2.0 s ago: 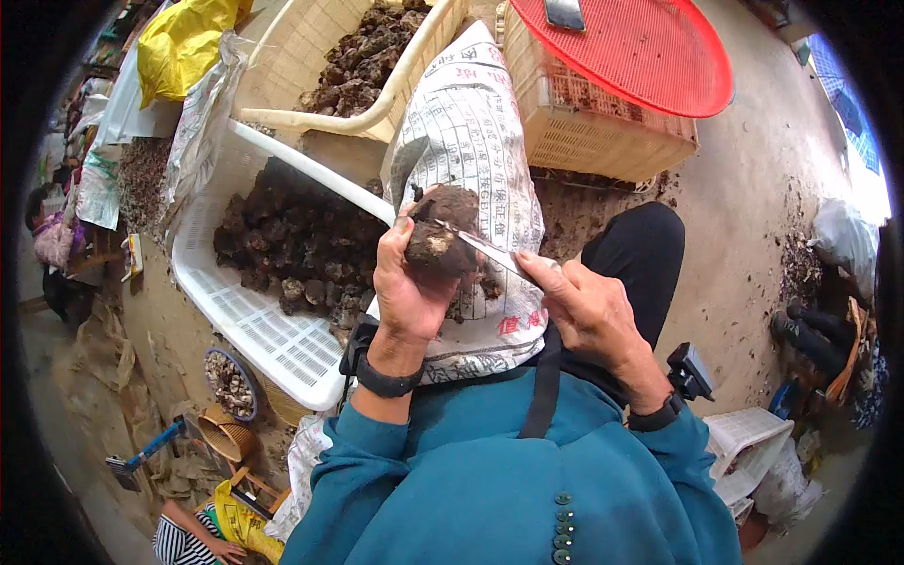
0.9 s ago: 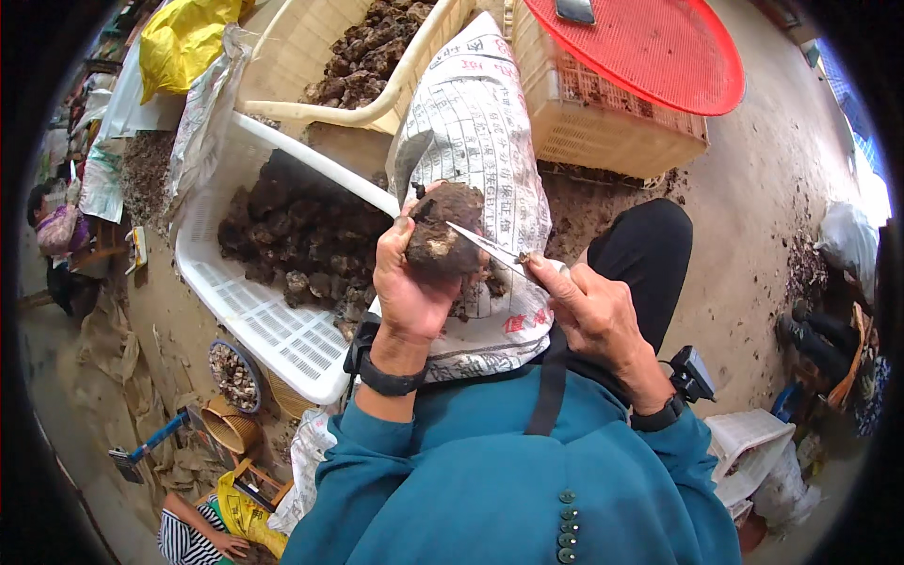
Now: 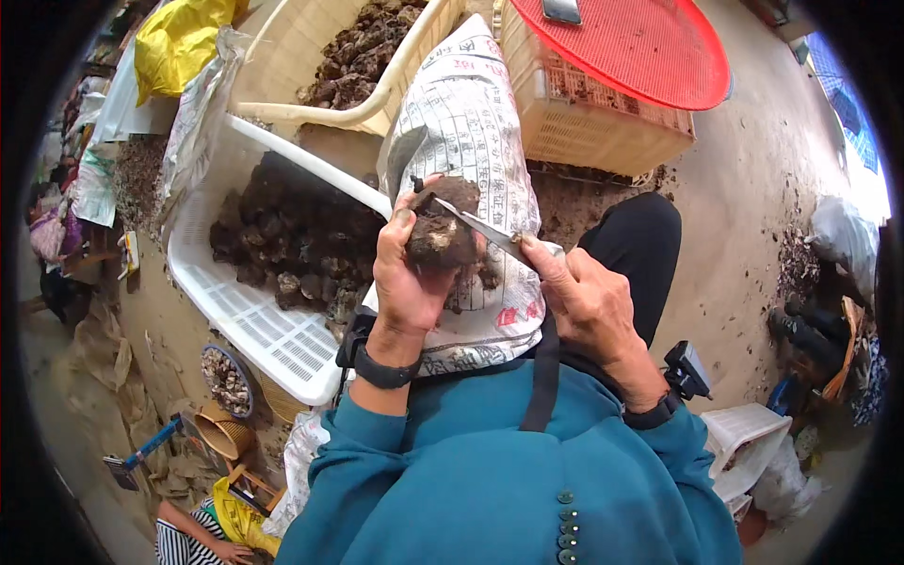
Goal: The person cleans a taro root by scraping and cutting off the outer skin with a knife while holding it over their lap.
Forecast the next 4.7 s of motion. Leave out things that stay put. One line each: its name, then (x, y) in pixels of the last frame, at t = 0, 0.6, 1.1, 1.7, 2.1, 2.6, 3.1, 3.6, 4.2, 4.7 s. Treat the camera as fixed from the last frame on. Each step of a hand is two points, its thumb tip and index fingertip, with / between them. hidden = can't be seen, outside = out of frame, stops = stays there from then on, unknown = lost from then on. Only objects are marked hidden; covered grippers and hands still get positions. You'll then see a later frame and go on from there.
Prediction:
muddy brown taro root: (444, 225) (446, 232) (449, 223) (467, 246) (473, 264) (446, 231) stops
small metal knife: (494, 236) (449, 205) (501, 266) (468, 265) (493, 231) (501, 263) (474, 224) (508, 268) (474, 241) (496, 260)
left hand: (394, 215)/(431, 179) (406, 222)/(435, 180) (457, 261)/(437, 184) (491, 298)/(457, 196) (492, 308)/(467, 209) (453, 266)/(440, 196) (455, 253)/(435, 188) (432, 252)/(435, 191) (447, 249)/(433, 191) (433, 244)/(433, 193)
right hand: (550, 281)/(515, 236) (497, 257)/(482, 186) (563, 314)/(524, 263) (523, 316)/(502, 229) (538, 279)/(520, 204) (553, 312)/(523, 257) (532, 275)/(497, 221) (557, 312)/(529, 264) (532, 293)/(501, 242) (544, 306)/(515, 257)

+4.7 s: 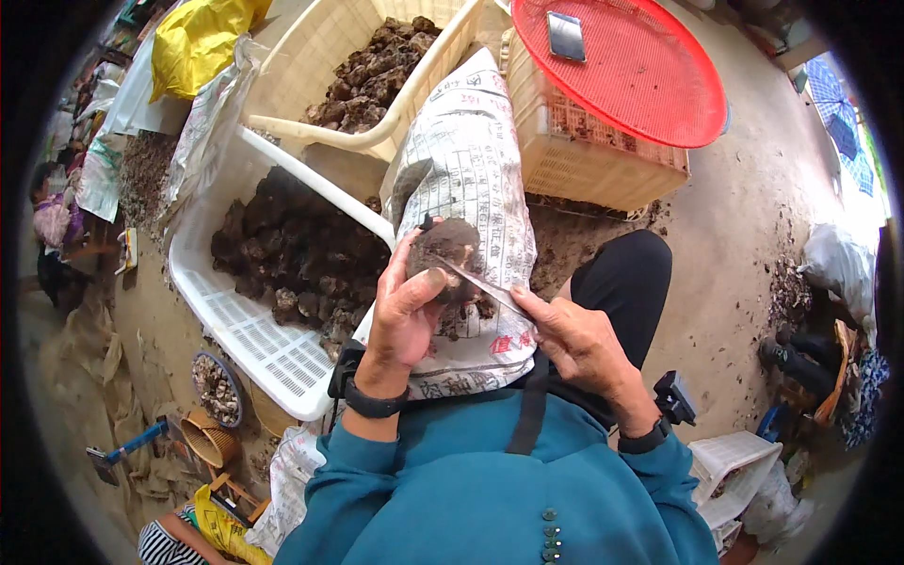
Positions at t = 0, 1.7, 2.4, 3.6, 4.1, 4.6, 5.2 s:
small metal knife: (494, 291) (495, 275) (492, 271) (479, 268) (453, 226) (493, 281) (463, 256)
left hand: (437, 273)/(439, 223) (464, 281)/(445, 222) (462, 287)/(444, 222) (435, 281)/(430, 221) (453, 299)/(439, 226) (442, 300)/(434, 224) (444, 301)/(430, 228)
right hand: (538, 336)/(513, 289) (542, 329)/(520, 282) (529, 327)/(517, 267) (529, 323)/(505, 268) (493, 292)/(484, 218) (533, 334)/(518, 272) (498, 318)/(495, 244)

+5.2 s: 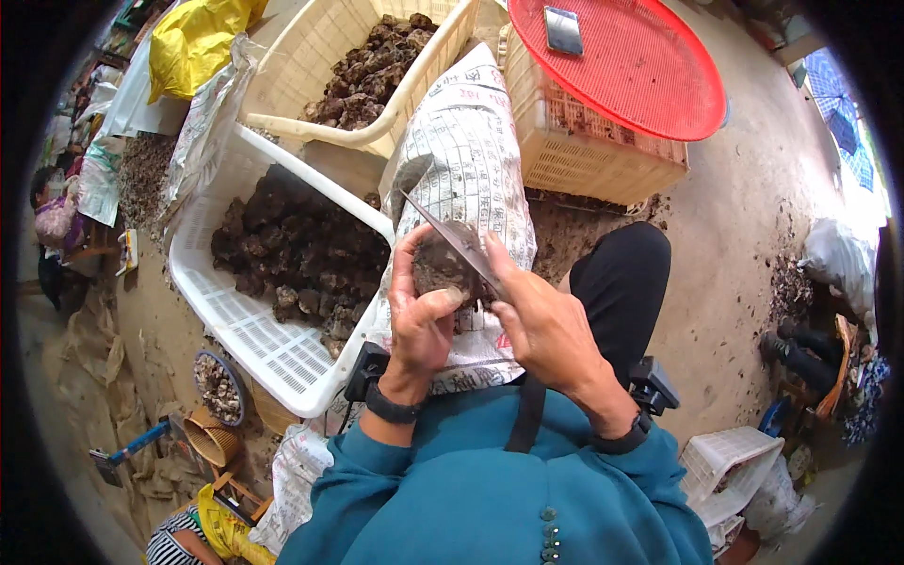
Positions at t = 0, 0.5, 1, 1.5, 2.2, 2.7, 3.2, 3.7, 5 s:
muddy brown taro root: (446, 263) (446, 270) (454, 265) (452, 266) (456, 269) (450, 270) (458, 281) (441, 271) (439, 277)
small metal knife: (463, 250) (462, 237) (505, 296) (473, 274) (476, 267) (502, 281) (457, 230) (498, 277) (500, 282)
left hand: (444, 296)/(430, 223) (454, 305)/(436, 224) (472, 303)/(441, 226) (472, 297)/(437, 230) (476, 299)/(441, 230) (469, 303)/(441, 234) (478, 311)/(446, 234) (453, 304)/(429, 230) (447, 312)/(426, 234)
right hand: (499, 312)/(495, 238) (492, 294)/(486, 219) (553, 341)/(526, 294) (530, 327)/(495, 271) (521, 314)/(497, 256) (541, 333)/(523, 268) (505, 290)/(488, 224) (540, 333)/(519, 280) (540, 331)/(521, 277)

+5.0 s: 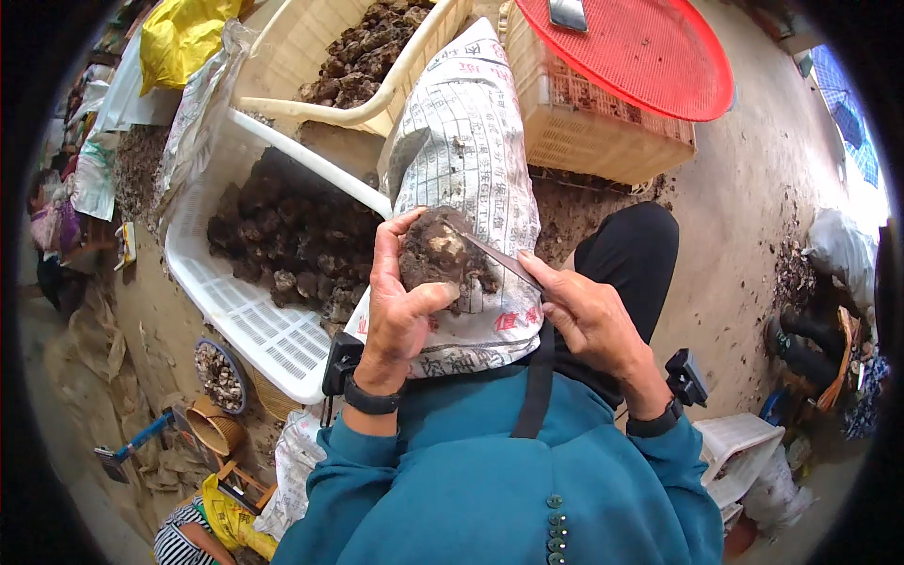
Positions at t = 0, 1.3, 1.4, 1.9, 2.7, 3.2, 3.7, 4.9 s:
muddy brown taro root: (439, 254) (446, 250) (446, 251) (458, 258) (449, 255) (436, 244) (444, 248) (443, 249)
small metal knife: (503, 260) (498, 267) (498, 267) (497, 259) (498, 231) (501, 264) (470, 243) (487, 240)
left hand: (448, 292)/(425, 210) (469, 288)/(419, 204) (465, 284)/(417, 209) (477, 282)/(427, 214) (460, 290)/(430, 214) (445, 280)/(428, 212) (452, 279)/(429, 212) (453, 285)/(428, 218)
right hand: (545, 311)/(525, 255) (549, 313)/(524, 259) (552, 319)/(527, 261) (534, 304)/(513, 247) (536, 273)/(515, 213) (552, 304)/(523, 257) (514, 285)/(486, 231) (527, 287)/(502, 230)

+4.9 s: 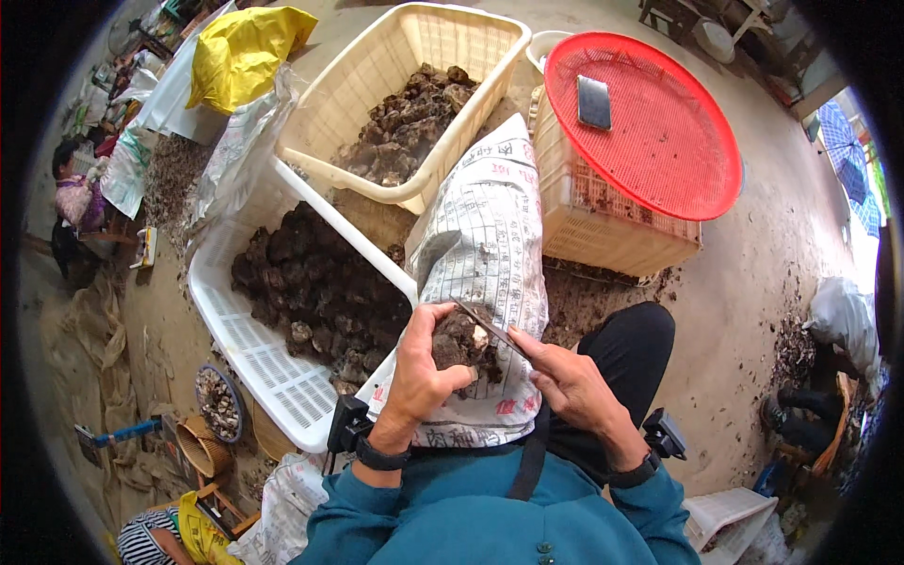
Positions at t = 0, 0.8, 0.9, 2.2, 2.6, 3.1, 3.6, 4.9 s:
muddy brown taro root: (460, 339) (464, 346) (464, 347) (458, 343) (462, 341) (469, 349) (471, 355) (463, 344)
small metal knife: (500, 335) (498, 336) (501, 340) (500, 338) (477, 311) (503, 335) (486, 331) (511, 302)
right hand: (531, 378)/(514, 328) (537, 379)/(517, 327) (538, 381)/(519, 329) (524, 384)/(516, 327) (500, 362)/(494, 302) (535, 376)/(517, 324) (526, 384)/(508, 329) (536, 361)/(527, 306)

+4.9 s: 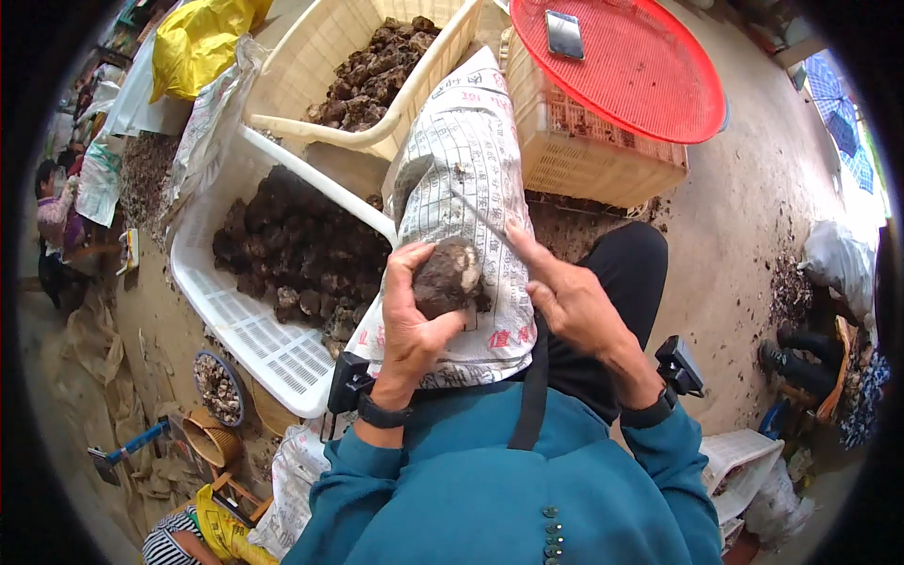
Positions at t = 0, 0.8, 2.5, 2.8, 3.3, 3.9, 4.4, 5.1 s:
muddy brown taro root: (448, 277) (444, 277) (410, 278) (423, 272) (441, 281) (437, 280) (449, 277) (449, 279)
small metal knife: (494, 227) (504, 298) (405, 261) (450, 268) (450, 264) (496, 294) (503, 296) (492, 292)
left hand: (455, 312)/(428, 249) (475, 309)/(447, 241) (439, 305)/(423, 242) (433, 295)/(417, 233) (464, 305)/(439, 247) (461, 304)/(436, 235) (463, 298)/(450, 232) (470, 298)/(448, 236)
right hand: (528, 289)/(512, 229) (561, 342)/(528, 298) (488, 319)/(463, 260) (495, 322)/(471, 257) (492, 313)/(465, 242) (543, 334)/(511, 286) (552, 337)/(520, 291) (550, 333)/(511, 289)

